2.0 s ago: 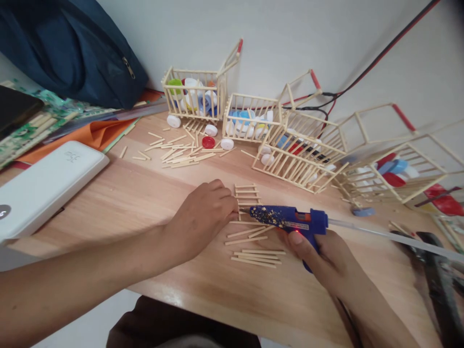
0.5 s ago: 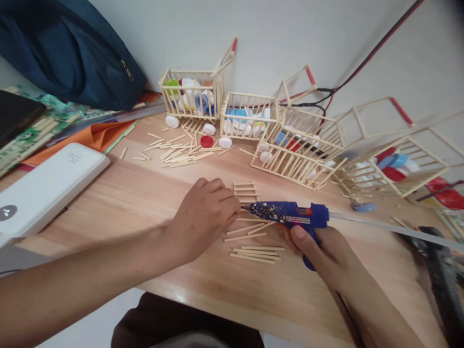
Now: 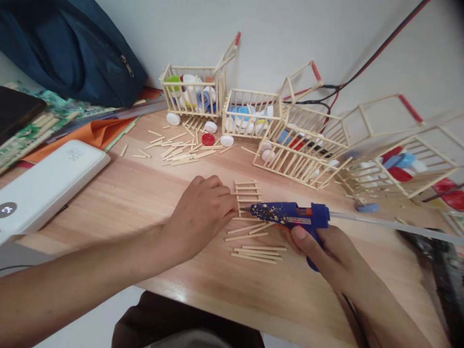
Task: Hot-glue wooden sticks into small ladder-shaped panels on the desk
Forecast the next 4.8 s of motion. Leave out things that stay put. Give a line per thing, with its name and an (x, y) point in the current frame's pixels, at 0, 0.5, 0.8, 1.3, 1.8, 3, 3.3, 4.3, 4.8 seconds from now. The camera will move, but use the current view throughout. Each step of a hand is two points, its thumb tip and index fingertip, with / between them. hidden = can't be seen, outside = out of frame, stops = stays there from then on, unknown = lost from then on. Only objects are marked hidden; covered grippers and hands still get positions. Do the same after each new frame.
blue hot glue gun: (297, 216) (296, 216) (297, 216) (304, 213) (300, 215) (319, 214) (371, 241) (373, 274) (381, 278)
left hand: (236, 210)/(232, 213) (235, 211)/(231, 213) (236, 210)/(231, 214) (234, 210)/(231, 212) (240, 209)/(235, 211) (238, 207)/(232, 213) (239, 207)/(236, 208) (232, 208)/(232, 212) (222, 195)/(226, 199)
right hand: (292, 229)/(302, 252) (290, 228)/(302, 251) (290, 229)/(299, 249) (298, 228)/(306, 255) (294, 230)/(294, 251) (315, 231)/(301, 247) (362, 267)/(348, 247) (371, 297)/(361, 253) (253, 240)/(244, 213)

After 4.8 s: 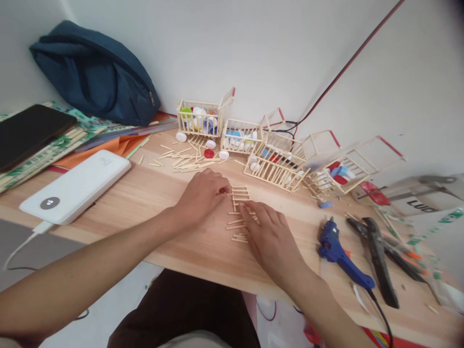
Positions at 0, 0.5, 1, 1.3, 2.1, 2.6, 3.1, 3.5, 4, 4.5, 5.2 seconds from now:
ladder-shaped wooden stick panel: (241, 198) (241, 198) (241, 198) (241, 198) (241, 198) (241, 198) (241, 198) (240, 197) (242, 194) (247, 190) (247, 185)
left hand: (224, 194)/(227, 197) (224, 194)/(226, 198) (225, 193)/(227, 197) (226, 192)/(227, 196) (223, 184)/(226, 188) (235, 182)/(238, 184) (235, 178)/(238, 182) (231, 182)/(240, 182) (227, 181)/(239, 180) (226, 181)/(239, 178) (230, 187)/(252, 174)
right hand: (248, 227)/(241, 208) (241, 228)/(239, 206) (229, 235)/(237, 202) (232, 227)/(239, 195) (252, 209)/(255, 183) (266, 211)/(263, 215) (262, 204)/(259, 200) (256, 206)/(255, 208) (259, 203)/(257, 206) (267, 194)/(266, 199) (262, 185)/(262, 189)

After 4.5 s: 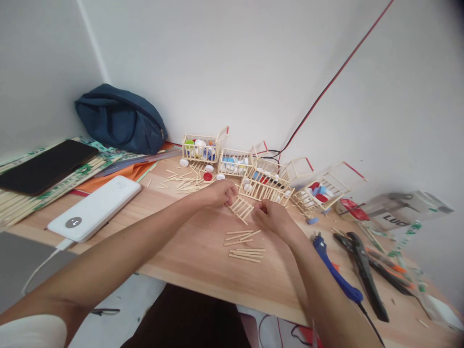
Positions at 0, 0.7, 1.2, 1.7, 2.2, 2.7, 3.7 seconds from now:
ladder-shaped wooden stick panel: (242, 209) (242, 204) (245, 199) (247, 196) (254, 201) (250, 204) (229, 201)
left hand: (224, 201)/(235, 198) (228, 206)/(246, 194) (232, 206)/(247, 181) (238, 209)/(242, 182) (248, 214)/(248, 187) (256, 211)/(249, 207) (231, 209)/(226, 206)
right hand: (260, 212)/(259, 216) (255, 204)/(256, 207) (257, 195)/(256, 201) (265, 202)/(260, 199) (260, 208)/(256, 213) (255, 213)/(247, 206) (386, 201)/(371, 178)

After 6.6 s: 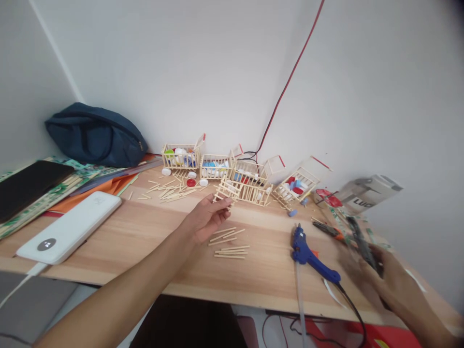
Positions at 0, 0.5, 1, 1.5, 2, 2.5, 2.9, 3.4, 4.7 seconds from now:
ladder-shaped wooden stick panel: (228, 191) (231, 190) (232, 192) (228, 196) (227, 198) (232, 222) (235, 231) (213, 200) (229, 225)
black cutting pliers: (362, 246) (380, 236) (328, 234) (249, 230) (248, 231) (262, 244) (271, 255) (267, 230) (257, 230)
left hand: (234, 201)/(225, 199) (238, 195)/(232, 193) (243, 199)/(234, 198) (239, 203)/(231, 200) (233, 204)/(224, 204) (227, 220)/(230, 223) (229, 227)/(235, 234) (222, 210)/(215, 208) (235, 223)/(231, 217)
right hand: (358, 255)/(358, 245) (385, 238)/(348, 222) unknown

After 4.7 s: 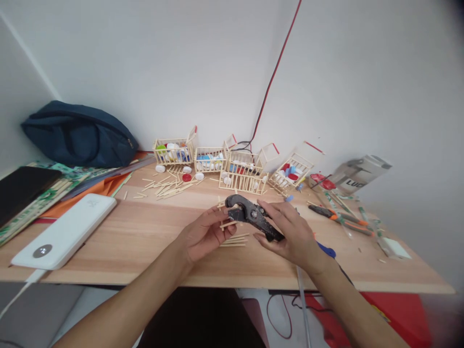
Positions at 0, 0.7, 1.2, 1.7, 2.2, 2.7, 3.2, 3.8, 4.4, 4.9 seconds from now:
ladder-shaped wooden stick panel: (227, 216) (229, 216) (222, 204) (231, 194) (230, 194) (234, 199) (237, 205) (243, 190) (234, 190) (232, 189)
black cutting pliers: (254, 216) (257, 215) (334, 211) (344, 230) (343, 238) stops
left hand: (232, 212)/(229, 208) (234, 211)/(230, 209) (229, 208)/(223, 204) (236, 202)/(233, 197) (233, 202)/(231, 195) (238, 205)/(238, 200) (236, 191)/(240, 195) (210, 171)/(211, 176) (231, 197)/(229, 198) (230, 197)/(227, 199)
right hand: (259, 231)/(258, 200) (260, 230)/(259, 203) (325, 224)/(337, 207) (347, 238)/(346, 228) (381, 203)/(380, 207) (307, 190)/(306, 199) (243, 199)/(244, 201) (249, 194)/(252, 197) (239, 194)/(240, 195) (236, 197)/(239, 201)

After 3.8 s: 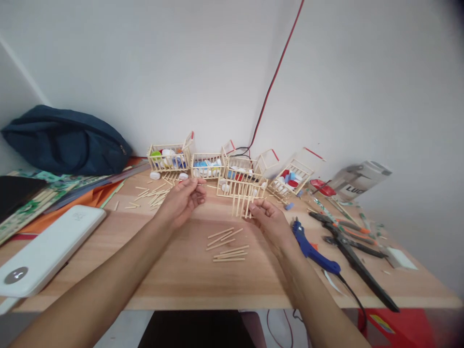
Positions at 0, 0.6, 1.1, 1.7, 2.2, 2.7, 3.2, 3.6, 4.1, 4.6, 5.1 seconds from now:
ladder-shaped wooden stick panel: (243, 200) (233, 201) (231, 200) (234, 201) (234, 201) (235, 202) (235, 203) (233, 203) (233, 202) (231, 200) (229, 200)
left hand: (208, 181)/(209, 186) (230, 209)/(228, 209) (229, 209)/(226, 210) (230, 210)/(226, 211) (229, 211)/(226, 210) (230, 214)/(228, 213) (230, 215)/(227, 214) (228, 212)/(226, 212) (230, 212)/(226, 212) (228, 208)/(225, 207) (228, 206)/(221, 203)
right hand: (249, 206)/(252, 208) (238, 206)/(239, 205) (235, 209)/(238, 212) (236, 211)/(236, 219) (249, 199)/(243, 200) (241, 204)/(243, 204) (242, 205)/(242, 208) (241, 208)/(244, 209) (242, 207)/(244, 208) (241, 208)/(240, 216) (240, 204)/(237, 210)

